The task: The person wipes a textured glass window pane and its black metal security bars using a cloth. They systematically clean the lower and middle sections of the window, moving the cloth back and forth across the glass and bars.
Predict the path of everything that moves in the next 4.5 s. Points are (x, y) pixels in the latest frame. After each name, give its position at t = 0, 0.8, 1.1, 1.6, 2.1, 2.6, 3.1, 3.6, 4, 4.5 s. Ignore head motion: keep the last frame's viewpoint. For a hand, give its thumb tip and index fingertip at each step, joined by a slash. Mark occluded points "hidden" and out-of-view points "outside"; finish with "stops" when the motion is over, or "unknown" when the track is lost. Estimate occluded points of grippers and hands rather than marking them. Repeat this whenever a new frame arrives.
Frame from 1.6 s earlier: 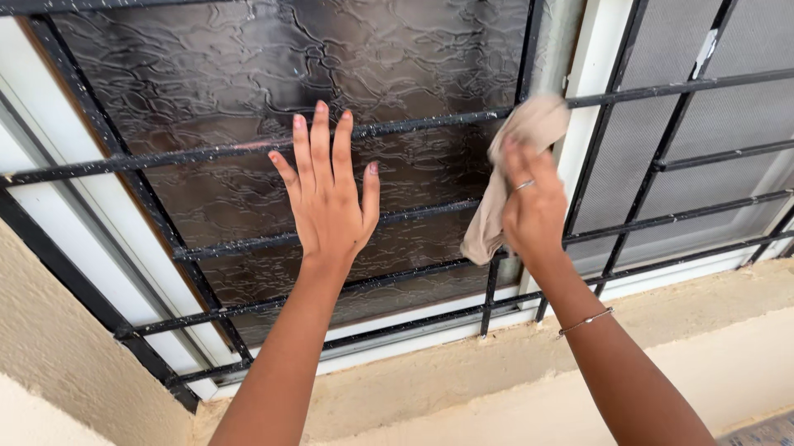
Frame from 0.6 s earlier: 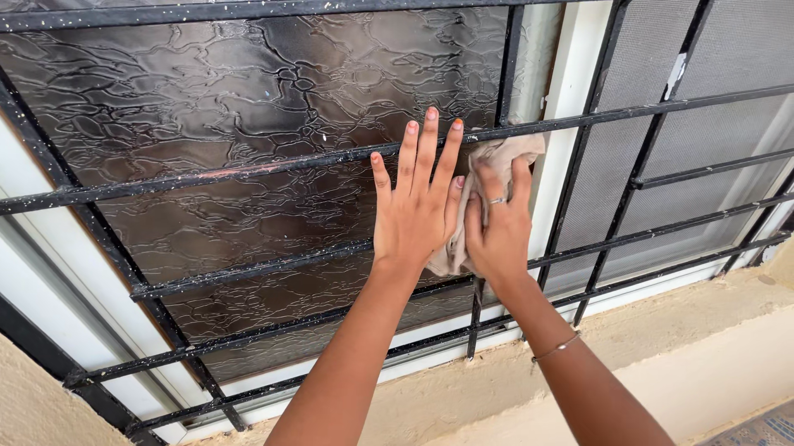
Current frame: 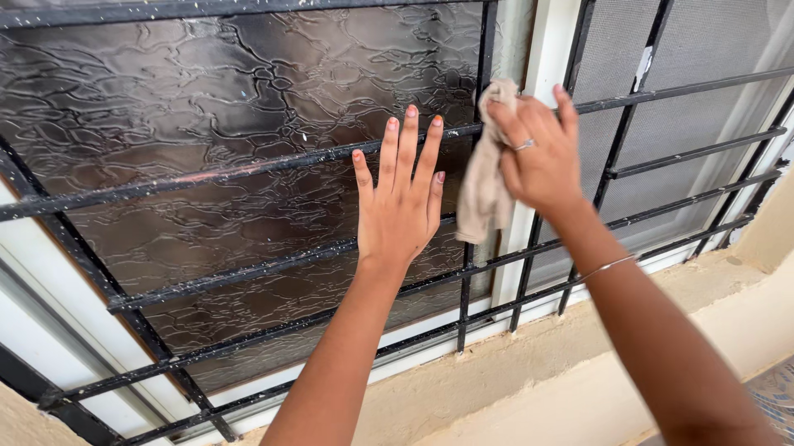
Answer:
beige cloth: (489, 161) (492, 129) (487, 65) (485, 80) (534, 67) (470, 115) (454, 170) (373, 198) (316, 215) (280, 208)
left hand: (439, 174)/(434, 122) (439, 176)/(434, 123) (436, 180)/(426, 160) (434, 192)/(427, 135) (364, 120)/(346, 42) (354, 119)/(342, 35) (324, 139)/(292, 62) (248, 176)/(224, 110) (93, 252)/(3, 198) (66, 265)/(18, 194)
right hand: (513, 133)/(497, 96) (500, 158)/(487, 146) (494, 81)/(485, 36) (488, 83)/(503, 12) (527, 61)/(556, 9) (475, 91)/(467, 52) (462, 155)/(471, 87) (388, 167)/(377, 134) (268, 208)/(245, 163) (274, 188)/(257, 135)

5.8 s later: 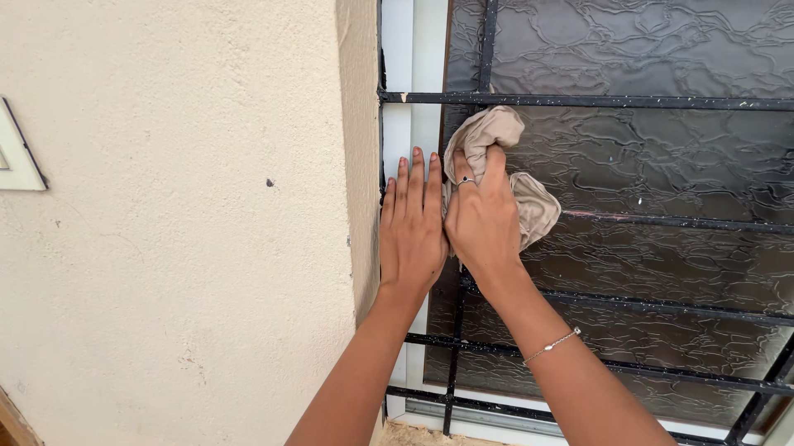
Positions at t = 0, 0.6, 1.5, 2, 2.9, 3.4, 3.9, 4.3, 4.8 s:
beige cloth: (499, 180) (470, 176) (473, 116) (530, 111) (728, 117) outside outside outside outside
left hand: (437, 205)/(431, 156) (423, 205)/(427, 147) (385, 216)/(399, 145) (474, 174)/(497, 94) (515, 139)/(529, 72) (703, 168)/(688, 91) (690, 144)/(652, 95) (706, 133)/(658, 89) outside
right hand: (461, 187)/(459, 150) (459, 210)/(455, 194) (478, 104)/(446, 79) (533, 116)/(515, 85) (704, 120)/(716, 88) outside outside outside outside

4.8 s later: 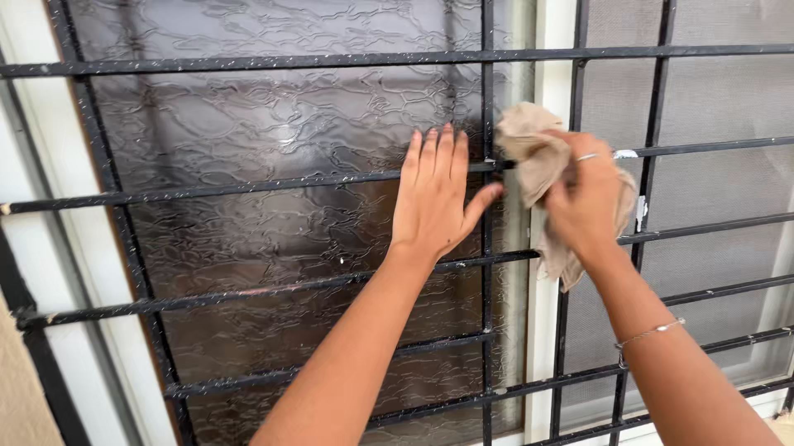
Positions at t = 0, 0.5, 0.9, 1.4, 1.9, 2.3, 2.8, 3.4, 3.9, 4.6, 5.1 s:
beige cloth: (552, 176) (553, 180) (632, 132) (572, 206) (554, 229) (555, 218) (650, 254) (592, 248) (551, 369) (551, 321) (437, 183)
left hand: (499, 182)/(461, 124) (492, 185)/(465, 151) (497, 176)/(459, 160) (495, 177)/(457, 162) (491, 175)/(456, 160) (492, 175)/(456, 161) (493, 180)/(457, 153) (548, 280)/(527, 220) (555, 277)/(524, 217) (403, 157)/(351, 90) (393, 131)/(362, 63)
right hand: (542, 178)/(547, 139) (522, 173)/(516, 146) (627, 121)/(636, 92) (574, 218)/(581, 184) (572, 256)/(551, 228) (550, 244)/(546, 207) (636, 264)/(626, 259) (565, 269)/(570, 234) (553, 378)/(546, 359) (567, 303)/(547, 276) (458, 212)/(427, 178)

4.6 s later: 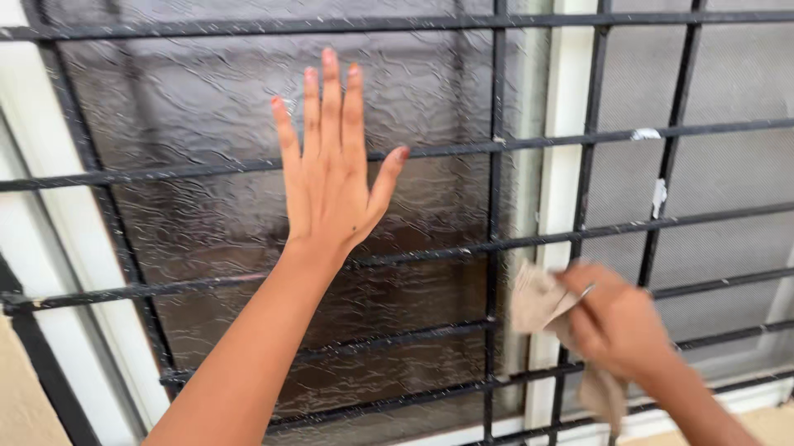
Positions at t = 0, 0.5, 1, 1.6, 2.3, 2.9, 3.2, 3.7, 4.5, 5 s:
beige cloth: (561, 325) (440, 174) (500, 88) (492, 116) (361, 174) (340, 207) (330, 202) (338, 196) (367, 188) (404, 198)
left hand: (404, 145)/(347, 68) (394, 115)/(360, 37) (374, 135)/(349, 38) (365, 140)/(344, 64) (300, 104)/(279, 40) (251, 142)/(249, 117) (243, 148)/(244, 162) (250, 152)/(252, 166) (263, 162)/(261, 179) (267, 167)/(266, 177)
right hand: (580, 306)/(559, 276) (463, 207)/(430, 168) (501, 126)/(496, 70) (474, 144)/(479, 127) (331, 143)/(324, 129) (313, 155)/(326, 145) (294, 182)/(301, 151) (322, 188)/(320, 146) (336, 157)/(356, 146) (412, 174)/(402, 154)

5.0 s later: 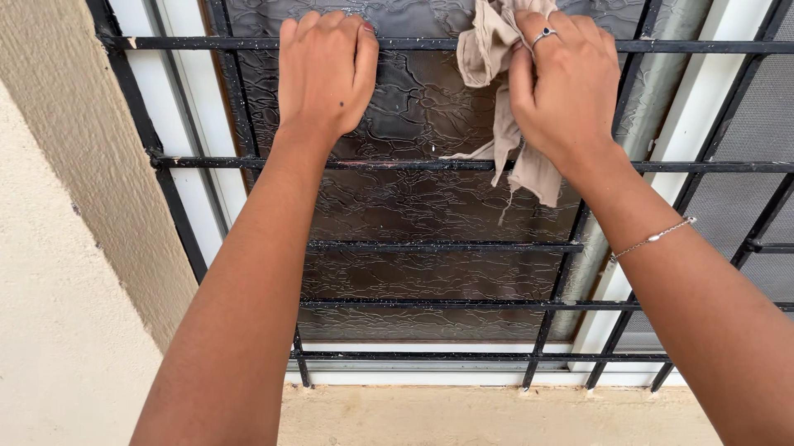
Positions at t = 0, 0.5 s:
beige cloth: (511, 87) (468, 85)
right hand: (529, 57)/(522, 29) (464, 47)/(474, 39)

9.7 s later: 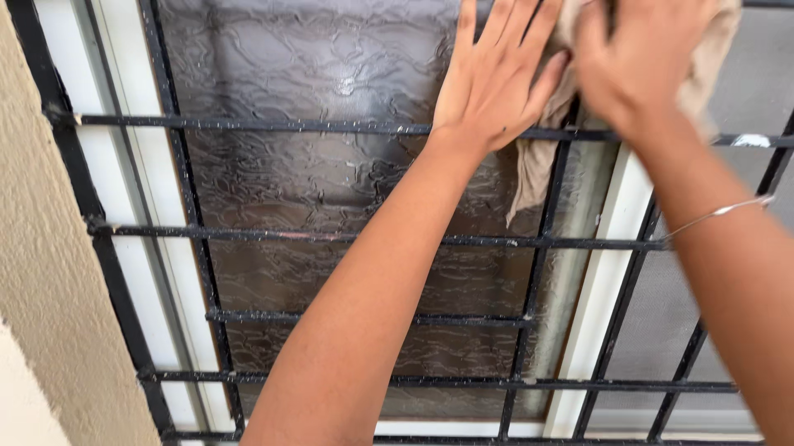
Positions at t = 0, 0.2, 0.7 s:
left hand: (560, 55)/outside (532, 38)/outside (420, 7)/outside

